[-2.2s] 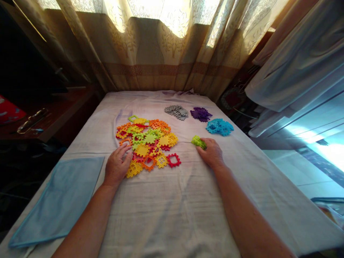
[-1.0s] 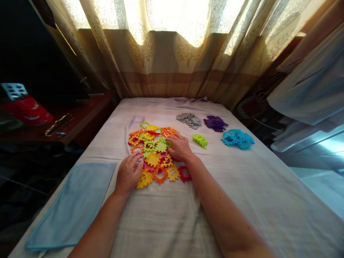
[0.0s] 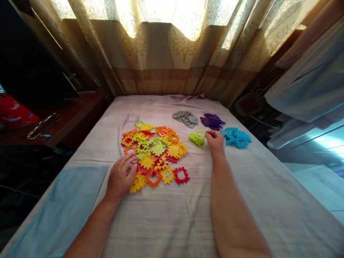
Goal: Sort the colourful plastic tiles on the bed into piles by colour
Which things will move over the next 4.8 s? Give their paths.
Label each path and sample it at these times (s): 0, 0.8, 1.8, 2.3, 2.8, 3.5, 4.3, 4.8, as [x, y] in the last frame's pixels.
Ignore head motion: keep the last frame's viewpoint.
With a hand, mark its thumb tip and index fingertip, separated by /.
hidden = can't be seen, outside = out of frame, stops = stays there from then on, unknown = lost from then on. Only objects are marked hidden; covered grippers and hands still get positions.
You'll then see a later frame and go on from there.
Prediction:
solid lime green tile: [158, 149] [158, 149] [157, 149] [190, 133] [191, 137] stops
right hand: [205, 133]/[204, 133] [206, 134]/[203, 135] [155, 155]/[160, 151] [187, 137]/[189, 133] [191, 140]/[191, 137] [166, 145]/[167, 142] [166, 147]/[167, 150] [156, 152]/[157, 148]

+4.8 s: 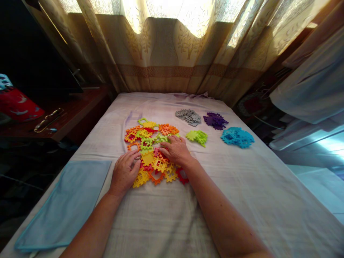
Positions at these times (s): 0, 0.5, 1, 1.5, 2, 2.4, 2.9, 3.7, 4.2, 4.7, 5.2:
lime green tile: hidden [165, 142] [166, 142] [205, 132] [205, 134] [205, 136] [205, 136] hidden hidden hidden hidden
lime green cut-out tile: hidden hidden hidden [166, 139] [166, 139] [166, 139] [166, 139] [165, 140] [167, 141] [164, 137] [148, 147]
right hand: [159, 149]/[160, 145] [161, 148]/[162, 147] [166, 143]/[168, 145] [202, 134]/[201, 136] [193, 134]/[192, 135] [167, 145]/[167, 142] [170, 145]/[169, 145] [169, 146]/[167, 143] [170, 146]/[165, 137] [171, 137]/[167, 133] [155, 148]/[151, 145]

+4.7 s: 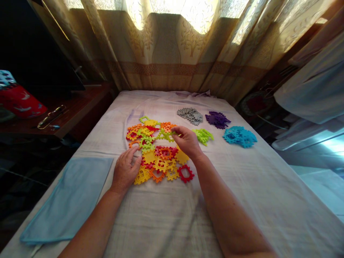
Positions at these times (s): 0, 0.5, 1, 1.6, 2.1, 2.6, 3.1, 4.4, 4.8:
lime green cut-out tile: [166, 135] [149, 145] [151, 146] [200, 135] [200, 135] [199, 135] [199, 135] hidden hidden
lime green cut-out tile: hidden hidden hidden [142, 147] [142, 147] [141, 149] [149, 152] [190, 134] [196, 133]
left hand: [140, 157]/[139, 148] [140, 156]/[140, 154] [138, 154]/[137, 153] [132, 152]/[132, 149] [134, 152]/[133, 146] [136, 155]/[136, 149] [143, 158]/[142, 146] [142, 158]/[145, 154] [144, 159]/[147, 156]
right hand: [173, 136]/[169, 132] [156, 146]/[153, 143] [157, 147]/[154, 144] [204, 137]/[201, 136] [193, 132]/[190, 131] [162, 146]/[159, 147] [155, 148]/[153, 150] [191, 132]/[188, 131] [175, 139]/[175, 137]

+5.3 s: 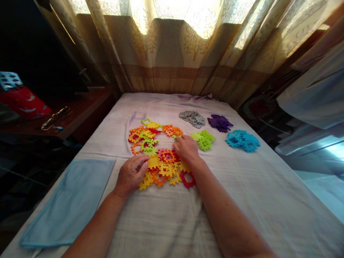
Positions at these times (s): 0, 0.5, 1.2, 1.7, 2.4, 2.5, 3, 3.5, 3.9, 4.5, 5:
solid lime green tile: [177, 138] [176, 139] [174, 140] [173, 134] [183, 135] [183, 135] [183, 135] [180, 136] [180, 137] [217, 140] [213, 142]
yellow open frame tile: [185, 144] [185, 144] [185, 144] [185, 144] [185, 144] [185, 144] [165, 143] stops
right hand: [175, 144]/[175, 140] [176, 144]/[177, 143] [172, 144]/[175, 140] [174, 140]/[175, 132] [194, 135]/[193, 133] [191, 136]/[189, 134] [171, 145]/[167, 144] [181, 142]/[179, 138] [180, 140]/[180, 140] [218, 136]/[218, 138] [212, 139]/[211, 140]

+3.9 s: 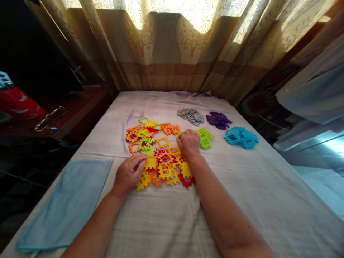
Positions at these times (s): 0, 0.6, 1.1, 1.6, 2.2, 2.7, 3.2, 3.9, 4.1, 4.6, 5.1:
solid lime green tile: [178, 135] [216, 138] [211, 140] [213, 143] [213, 143] hidden hidden hidden hidden hidden hidden
solid lime green tile: [148, 150] [148, 150] [148, 150] [148, 150] [149, 150] [192, 130] [207, 133] [205, 133] stops
lime green open frame tile: [144, 120] [144, 120] [144, 120] [144, 120] [144, 120] [144, 120] [144, 120] [144, 120] [144, 120] [140, 123] [160, 148]
left hand: [144, 161]/[147, 159] [144, 161]/[147, 159] [144, 161]/[147, 159] [145, 163]/[148, 162] [146, 164]/[150, 162] [146, 164]/[150, 162] [146, 164]/[149, 162] [136, 156]/[140, 154] [130, 153]/[135, 153] [131, 153]/[137, 155] [133, 154]/[138, 154]
right hand: [178, 138]/[178, 139] [217, 134]/[217, 136] [210, 137]/[210, 138] [168, 142]/[167, 141] [154, 149]/[155, 146] [197, 127]/[196, 129] [216, 130]/[214, 131] [185, 129]/[183, 130] [162, 128]/[160, 126] [140, 129]/[142, 127] [159, 143]/[162, 147]

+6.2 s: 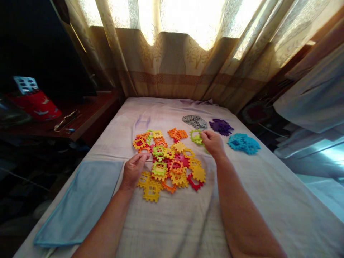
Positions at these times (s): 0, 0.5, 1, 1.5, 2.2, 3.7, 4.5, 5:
lime green open frame tile: [197, 136] [206, 139] [206, 140] [205, 140] hidden hidden hidden hidden
lime green window tile: [159, 169] [159, 169] [159, 169] [158, 170] [173, 150] hidden hidden hidden
lime green window tile: [159, 151] [159, 151] [159, 151] [159, 151] [159, 151] [159, 151] [157, 152] [172, 139]
right hand: [200, 134]/[198, 136] [211, 139]/[209, 140] [201, 137]/[199, 138] [160, 175]/[164, 166] [180, 147]/[181, 153] [158, 159]/[158, 148] [156, 158]/[158, 156] [177, 137]/[175, 139]

